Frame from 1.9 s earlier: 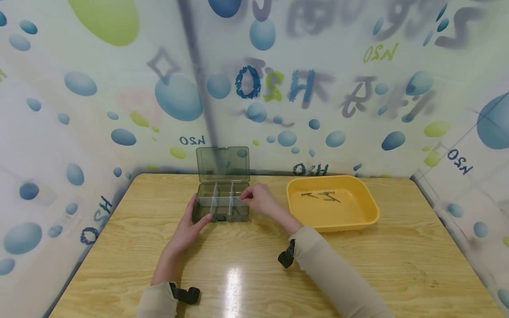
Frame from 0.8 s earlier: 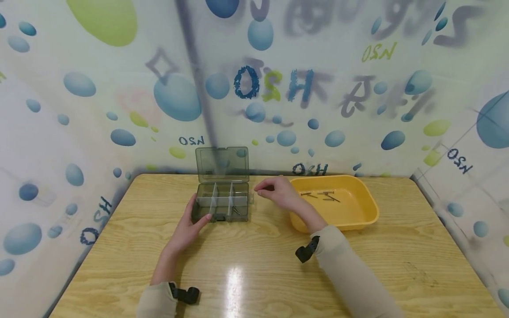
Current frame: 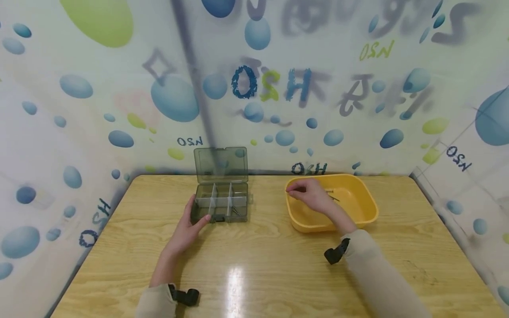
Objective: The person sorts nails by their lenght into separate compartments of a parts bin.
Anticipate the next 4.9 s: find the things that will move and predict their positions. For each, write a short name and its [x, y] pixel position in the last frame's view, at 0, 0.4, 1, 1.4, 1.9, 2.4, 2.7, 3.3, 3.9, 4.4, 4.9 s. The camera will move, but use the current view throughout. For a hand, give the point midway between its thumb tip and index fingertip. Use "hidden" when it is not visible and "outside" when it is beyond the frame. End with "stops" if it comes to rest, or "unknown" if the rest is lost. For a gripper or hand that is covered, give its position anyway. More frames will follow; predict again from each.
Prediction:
long metal nail: [334, 199] [334, 199] [334, 199] [334, 199] [334, 199] [334, 199] [334, 199] [329, 195] [323, 193] [311, 192] [302, 193]
right hand: [284, 193] [297, 194] [315, 190] [323, 188] [330, 191] [330, 197] [328, 198] [327, 198] [323, 197] [312, 196] [302, 196]

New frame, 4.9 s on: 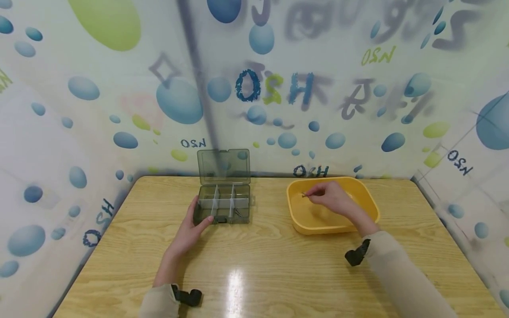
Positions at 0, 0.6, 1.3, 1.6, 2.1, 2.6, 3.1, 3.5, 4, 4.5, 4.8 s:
long metal nail: [305, 195] [294, 195] [283, 198] [276, 198] [259, 197] [241, 199] [240, 213] stops
right hand: [304, 198] [293, 197] [282, 202] [275, 202] [257, 201] [240, 202] [236, 202] [241, 200] [255, 194] [284, 189] [308, 192]

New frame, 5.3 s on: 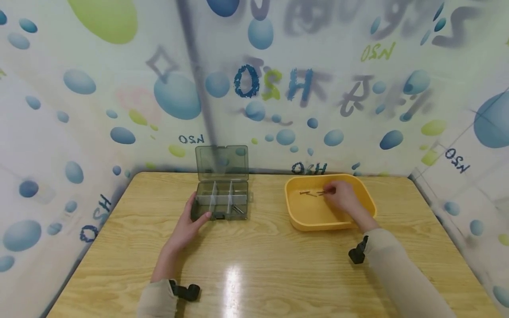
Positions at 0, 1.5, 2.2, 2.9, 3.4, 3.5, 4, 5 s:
metal nail: [322, 194] [321, 195] [313, 193] [298, 192] [288, 193] [285, 193] [273, 194] [240, 198]
right hand: [321, 193] [319, 197] [313, 195] [296, 193] [285, 194] [283, 194] [271, 194] [239, 200]

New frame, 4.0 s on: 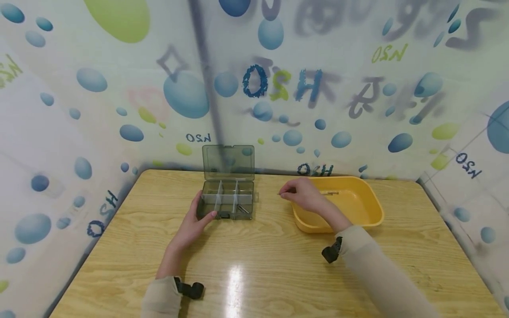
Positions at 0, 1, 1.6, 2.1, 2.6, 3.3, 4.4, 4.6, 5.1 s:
metal nail: [279, 194] [247, 198] [227, 199] [223, 199] hidden hidden hidden hidden hidden
right hand: [277, 195] [244, 200] [224, 200] [218, 199] [227, 194] [258, 185] [308, 187] [314, 188] [328, 192]

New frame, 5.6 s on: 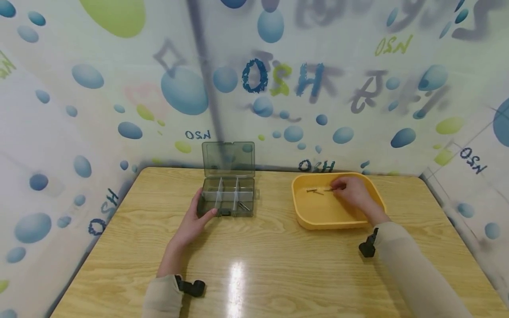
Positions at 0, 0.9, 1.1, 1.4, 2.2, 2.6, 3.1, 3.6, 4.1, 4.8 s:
short metal nail: [328, 190] [328, 194] [327, 194] [326, 194] [318, 183] [296, 182] [278, 183] [263, 186] [248, 189] [230, 192]
right hand: [329, 190] [327, 197] [327, 198] [325, 197] [314, 185] [293, 183] [276, 186] [262, 189] [246, 191] [228, 194]

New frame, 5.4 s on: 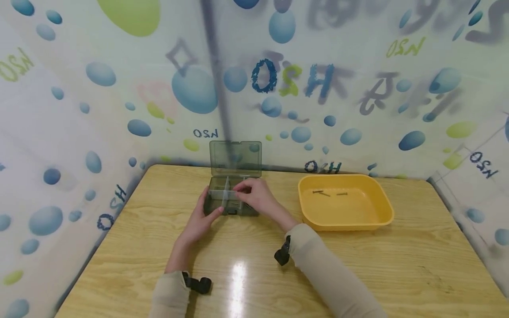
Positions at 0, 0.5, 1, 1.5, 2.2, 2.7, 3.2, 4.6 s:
right hand: [230, 193] [245, 191] [272, 185] [303, 181] [325, 187] [338, 191] [339, 193] [336, 194]

